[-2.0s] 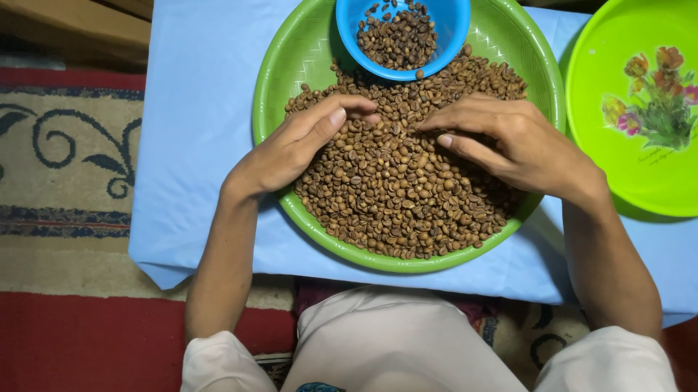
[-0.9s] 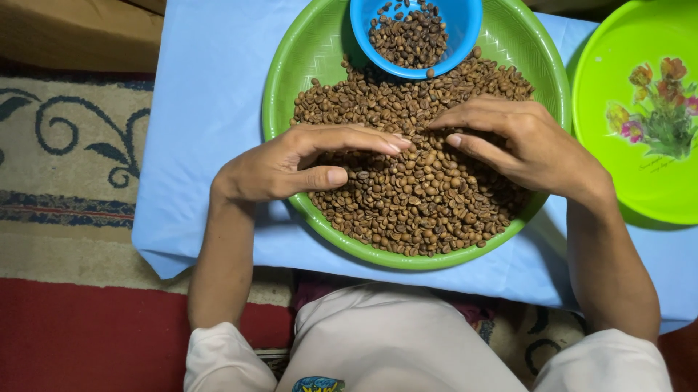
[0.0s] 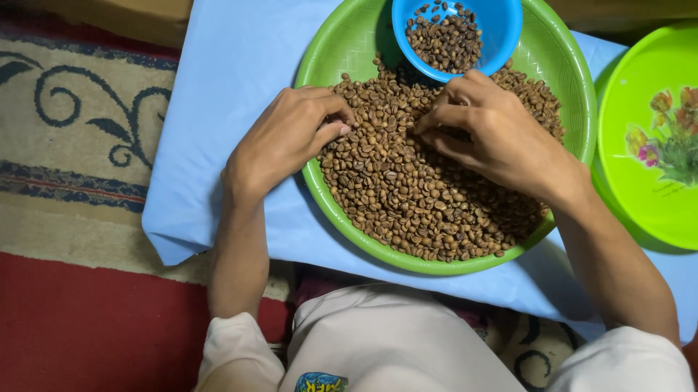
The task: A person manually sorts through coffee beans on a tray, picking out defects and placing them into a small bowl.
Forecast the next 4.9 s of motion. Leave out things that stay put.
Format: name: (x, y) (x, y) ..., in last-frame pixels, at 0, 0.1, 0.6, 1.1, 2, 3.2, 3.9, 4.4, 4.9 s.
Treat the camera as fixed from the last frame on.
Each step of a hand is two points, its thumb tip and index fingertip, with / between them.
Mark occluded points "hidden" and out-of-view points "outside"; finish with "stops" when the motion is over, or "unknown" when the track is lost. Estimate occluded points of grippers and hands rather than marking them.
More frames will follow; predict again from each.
left hand: (344, 133)/(349, 116) (343, 131)/(349, 117) (350, 134)/(352, 119) (377, 157)/(398, 123) (388, 153)/(396, 137) (345, 117)/(349, 101) (328, 113)/(336, 94) (376, 133)/(415, 125) (392, 141)/(432, 112)
right hand: (436, 144)/(425, 126) (413, 155)/(407, 136) (411, 146)/(410, 139) (446, 144)/(443, 121) (448, 148)/(440, 115) (454, 57)/(441, 48) (361, 93)/(354, 87) (457, 133)/(440, 128) (505, 142)/(473, 92)

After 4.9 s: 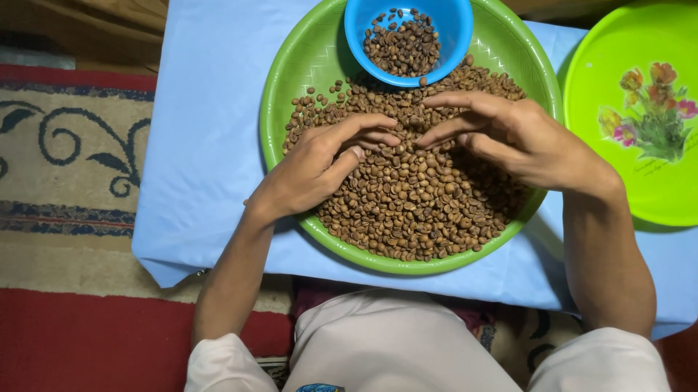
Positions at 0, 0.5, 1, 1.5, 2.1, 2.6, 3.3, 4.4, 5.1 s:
left hand: (356, 154)/(391, 121) (358, 156)/(393, 120) (355, 154)/(390, 118) (355, 151)/(382, 112) (396, 173)/(405, 148) (394, 165)/(406, 142) (378, 165)/(393, 157) (379, 188)/(381, 184) (395, 179)/(404, 159)
right hand: (470, 144)/(431, 98) (459, 158)/(429, 107) (448, 163)/(425, 121) (447, 144)/(430, 119) (440, 197)/(433, 182) (449, 166)/(442, 156) (448, 171)/(440, 159) (438, 197)/(442, 182) (487, 94)/(508, 122)

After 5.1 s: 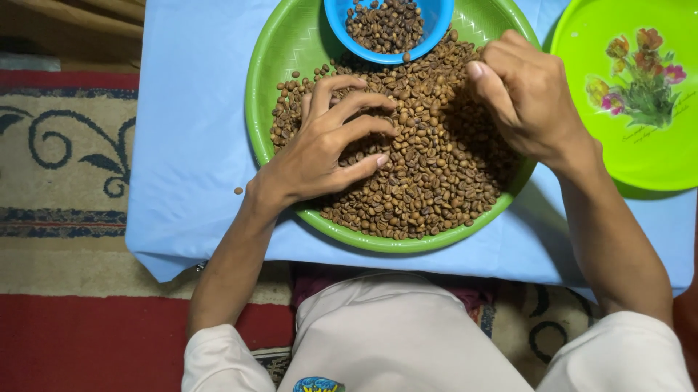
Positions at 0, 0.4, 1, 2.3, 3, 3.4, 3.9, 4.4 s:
left hand: (382, 158)/(390, 137) (423, 132)/(424, 118) (433, 114)/(429, 101) (420, 138)/(425, 128) (405, 197)/(409, 196) (376, 174)/(391, 162) (372, 195)/(381, 178) (384, 185)/(386, 171)
right hand: (472, 66)/(494, 94) (414, 40)/(416, 28) (498, 124)/(494, 112) (479, 210)/(474, 198) (436, 191)/(426, 185) (456, 170)/(439, 150) (425, 187)/(426, 174) (427, 183)/(438, 170)

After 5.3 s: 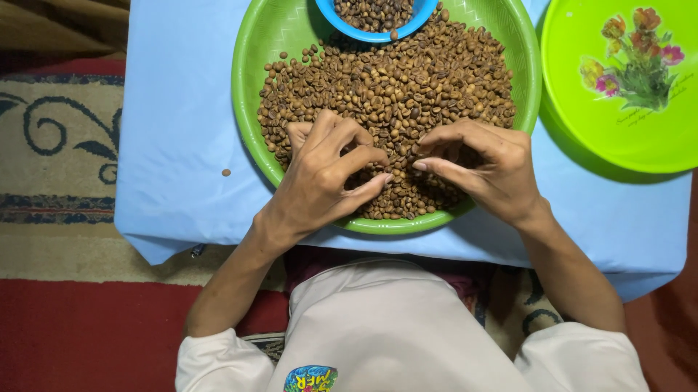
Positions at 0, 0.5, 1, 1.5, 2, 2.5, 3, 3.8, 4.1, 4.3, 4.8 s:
left hand: (388, 173)/(383, 163) (361, 14)/(354, 12) (347, 16)/outside (372, 163)/(381, 154) (369, 159)/(372, 143) (378, 162)/(384, 147) (384, 166)/(391, 148) (384, 168)/(378, 158) (385, 166)/(383, 150) (385, 167)/(379, 153) (389, 167)/(390, 156)
right hand: (421, 163)/(427, 145) (404, 2)/outside (409, 28)/(401, 27) (405, 160)/(400, 146) (395, 153)/(397, 141) (419, 144)/(430, 136) (418, 154)/(416, 142) (417, 153)/(415, 141) (416, 154)/(415, 142) (416, 153)/(413, 141) (419, 158)/(414, 146)

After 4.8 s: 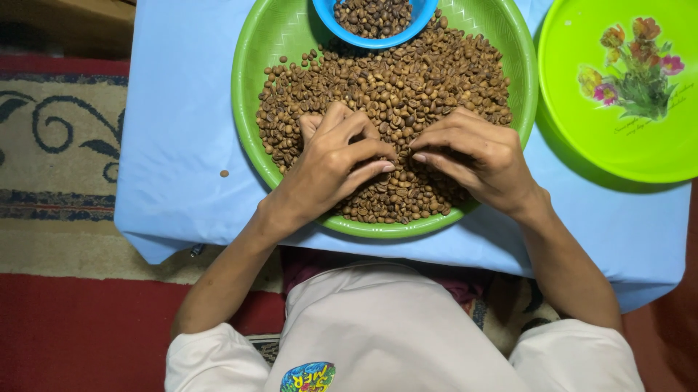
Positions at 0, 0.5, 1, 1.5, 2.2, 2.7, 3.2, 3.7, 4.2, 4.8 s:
left hand: (391, 168)/(393, 158) (379, 133)/(384, 124) (354, 10)/(350, 5) (372, 112)/(380, 99) (350, 141)/(359, 128) (366, 134)/(374, 132) (377, 159)/(371, 145) (373, 153)/(373, 143) stops
right hand: (422, 160)/(417, 149) (424, 146)/(415, 140) (390, 7)/outside (404, 109)/(393, 90) (432, 120)/(414, 109) (418, 134)/(409, 117) (428, 130)/(420, 121) (423, 151)/(420, 141) (418, 149)/(414, 132) (452, 125)/(456, 112)

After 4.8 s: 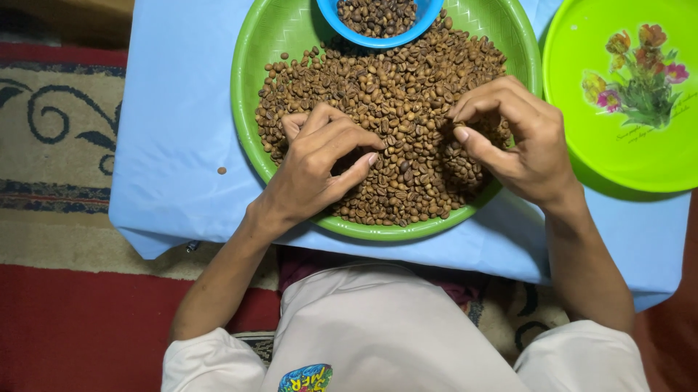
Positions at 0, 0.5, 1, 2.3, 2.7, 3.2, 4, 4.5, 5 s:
left hand: (374, 159)/(380, 147) (376, 156)/(383, 144) (374, 154)/(380, 144) (366, 16)/(365, 7) (362, 9)/(364, 3) (371, 143)/(374, 129) (377, 78)/(381, 69) (375, 104)/(383, 93) (380, 122)/(388, 106)
right hand: (458, 133)/(462, 121) (427, 148)/(426, 127) (429, 148)/(422, 135) (421, 83)/(409, 72) (396, 26)/(396, 16) (400, 20)/(401, 7) (417, 114)/(417, 99) (427, 109)/(415, 87) (432, 118)/(418, 110)

